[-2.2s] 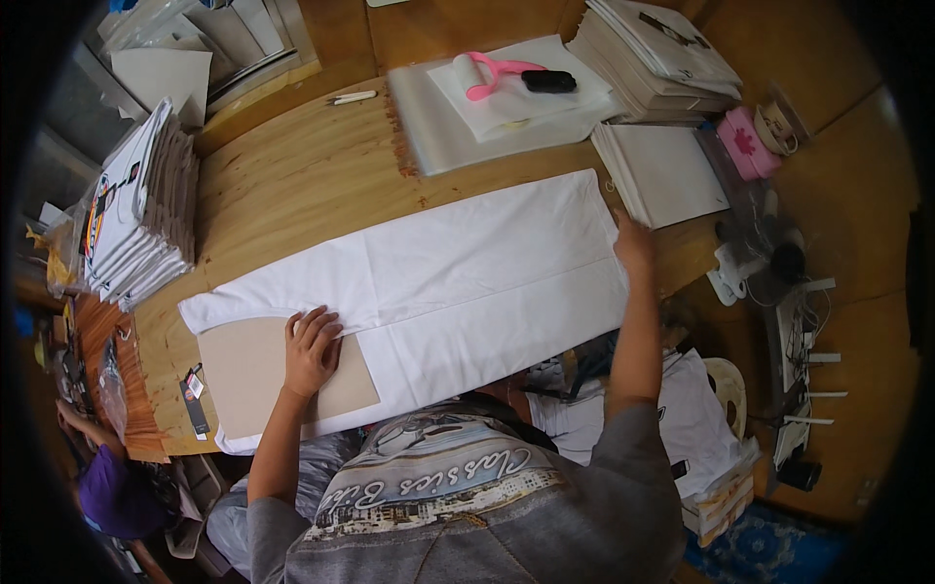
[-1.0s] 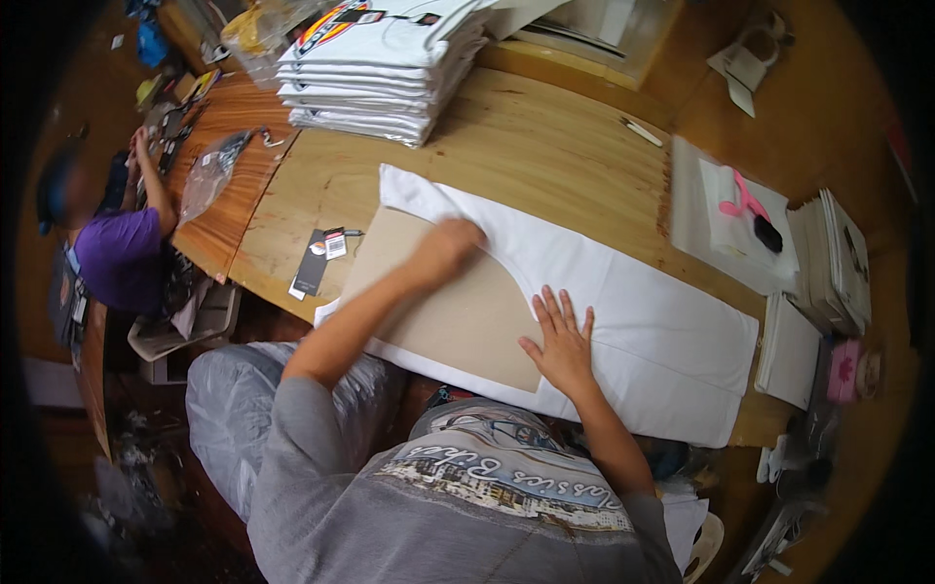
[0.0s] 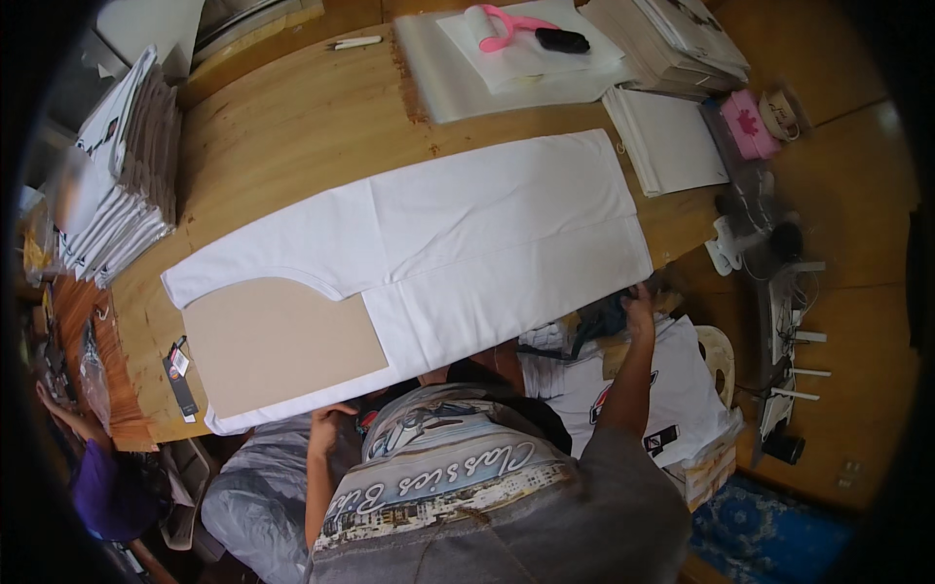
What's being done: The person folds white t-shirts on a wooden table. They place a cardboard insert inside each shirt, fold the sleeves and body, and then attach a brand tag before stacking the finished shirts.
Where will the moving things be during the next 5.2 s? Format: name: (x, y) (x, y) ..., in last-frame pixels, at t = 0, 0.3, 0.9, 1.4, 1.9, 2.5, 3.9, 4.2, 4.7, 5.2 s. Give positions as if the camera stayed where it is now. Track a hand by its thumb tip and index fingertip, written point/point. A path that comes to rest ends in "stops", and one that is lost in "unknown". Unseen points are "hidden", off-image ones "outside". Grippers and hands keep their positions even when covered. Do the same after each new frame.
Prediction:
white Dickies t-shirt: (431, 263) (427, 292) (431, 268) (440, 258) (445, 253) (438, 256) (375, 260) (362, 268) (398, 269) (437, 248)
left hand: (340, 416)/(353, 411) (350, 430)/(363, 413) (318, 291)/(304, 267) (315, 273)/(305, 272) (330, 272)/(316, 261) (326, 267)/(313, 256) (214, 414)/(209, 424) (210, 403)/(206, 412) (229, 378)/(205, 367) (574, 246)/(563, 205)
right hand: (624, 293)/(631, 280) (640, 312)/(642, 298) (624, 181)/(630, 166) (622, 158)/(627, 153) (641, 240)/(641, 202) (581, 202)/(595, 173) unknown

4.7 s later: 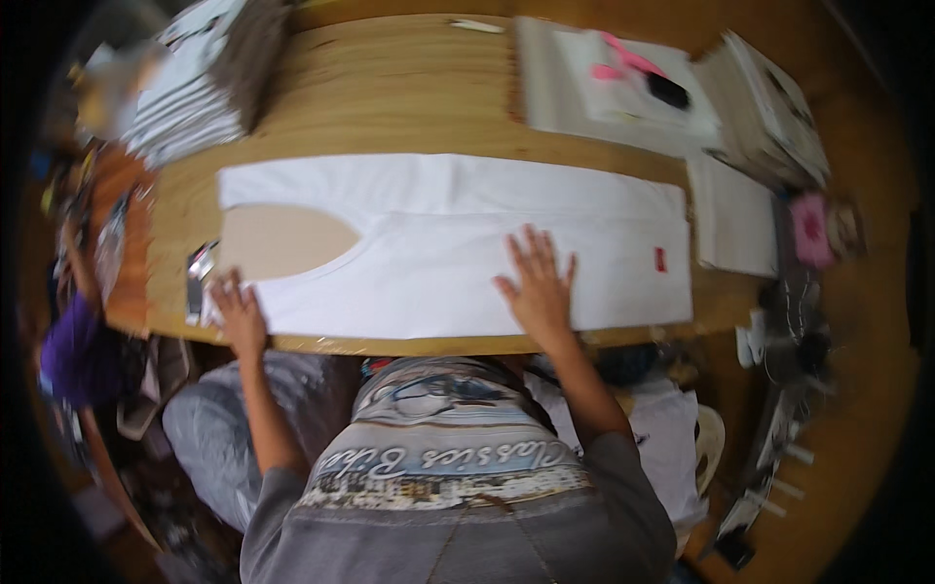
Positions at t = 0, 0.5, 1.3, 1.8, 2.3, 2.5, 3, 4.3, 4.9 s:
white Dickies t-shirt: (453, 251) (496, 245) (474, 246) (463, 244) (461, 251) (461, 250) (452, 252) (336, 256) (366, 262)
left hand: (248, 292)/(228, 273) (622, 291)/(625, 249) (582, 239)/(589, 190) (620, 307)/(634, 259) (626, 334)/(626, 286) (624, 338)/(628, 295) (616, 340)/(628, 318) (257, 310)/(260, 311) (368, 363)/(369, 333)
right hand: (509, 277)/(523, 238) (671, 301)/(679, 301) (611, 333)/(604, 310) (636, 188)/(632, 176) (588, 212)/(586, 191) (554, 199)/(559, 162) (642, 240)/(615, 223) (282, 164)/(286, 151) (439, 156)/(425, 161)

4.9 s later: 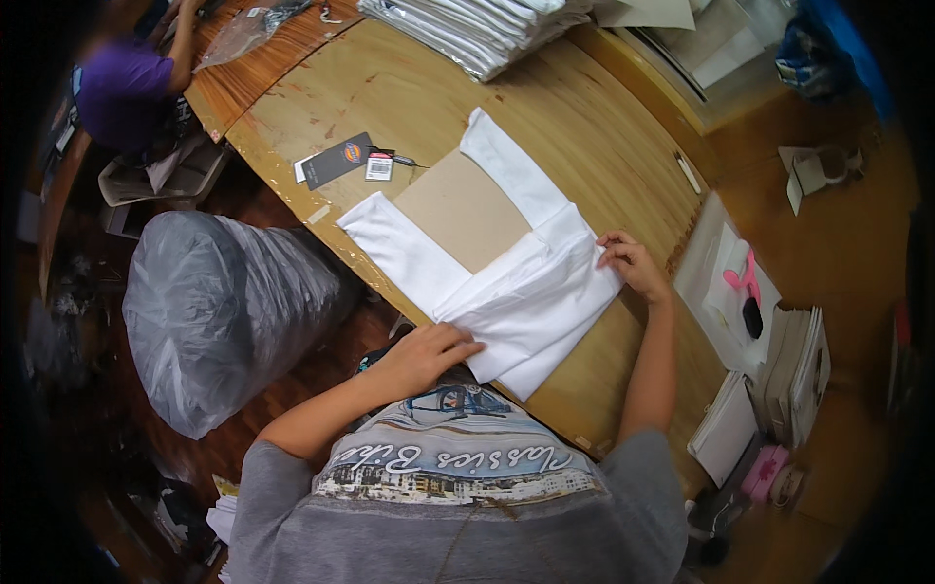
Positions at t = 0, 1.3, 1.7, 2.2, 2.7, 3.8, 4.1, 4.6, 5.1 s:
white Dickies t-shirt: (511, 285) (513, 289) (502, 277) (500, 275) (503, 274) (491, 257) (491, 255) (489, 249) (487, 246)
left hand: (454, 366)/(481, 345) (458, 331)/(457, 316) (451, 309)/(432, 268) (488, 369)/(503, 326) (471, 361)/(498, 332) (421, 263)/(417, 259) (437, 273)/(398, 227) (375, 256)/(361, 221) (371, 239)/(364, 239)
right hand: (613, 253)/(604, 248) (580, 275)/(574, 260) (564, 210)/(571, 184) (579, 267)/(592, 232) (527, 288)/(524, 239) (504, 146)/(505, 144) (528, 165)/(527, 161) (518, 140)/(514, 140) (501, 127)/(494, 127)

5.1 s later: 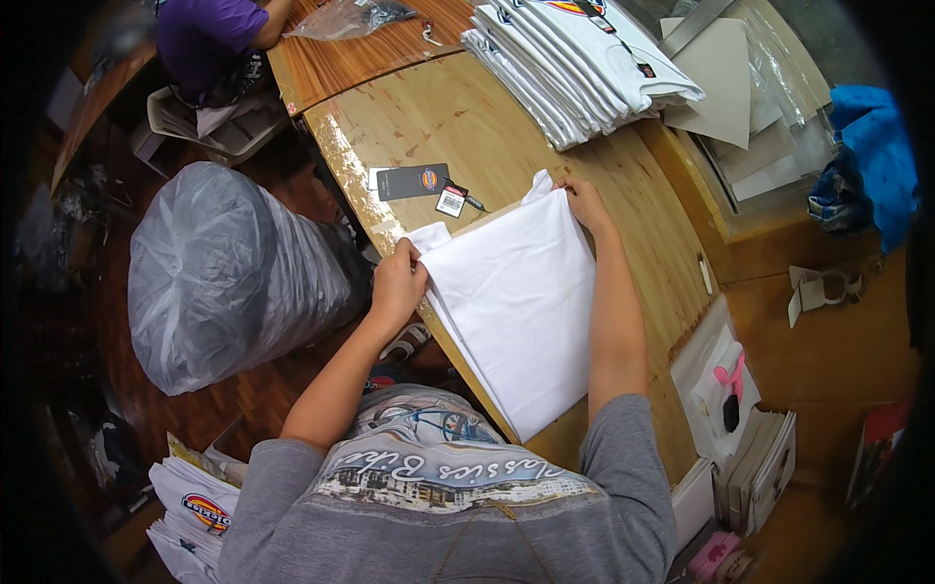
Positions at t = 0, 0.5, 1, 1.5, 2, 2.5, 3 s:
white Dickies t-shirt: (519, 299) (514, 294) (517, 301) (537, 290) (635, 318) (569, 360) (568, 359)
black brand hang tag with barcode label: (413, 182) (413, 182) (413, 182) (413, 182) (711, 301) (617, 360) (620, 343)
left hand: (421, 264)/(415, 262) (417, 268)/(415, 256) (441, 274)/(421, 237) (477, 224)/(459, 208) (567, 291)/(586, 284) (477, 362)/(501, 364) (591, 345)/(602, 312)
right hand: (559, 195)/(553, 193) (563, 183)/(561, 176) (544, 184)/(570, 173) (607, 199)/(622, 184) (663, 428)/(672, 408) (587, 450)/(593, 438) (608, 345)/(639, 346)

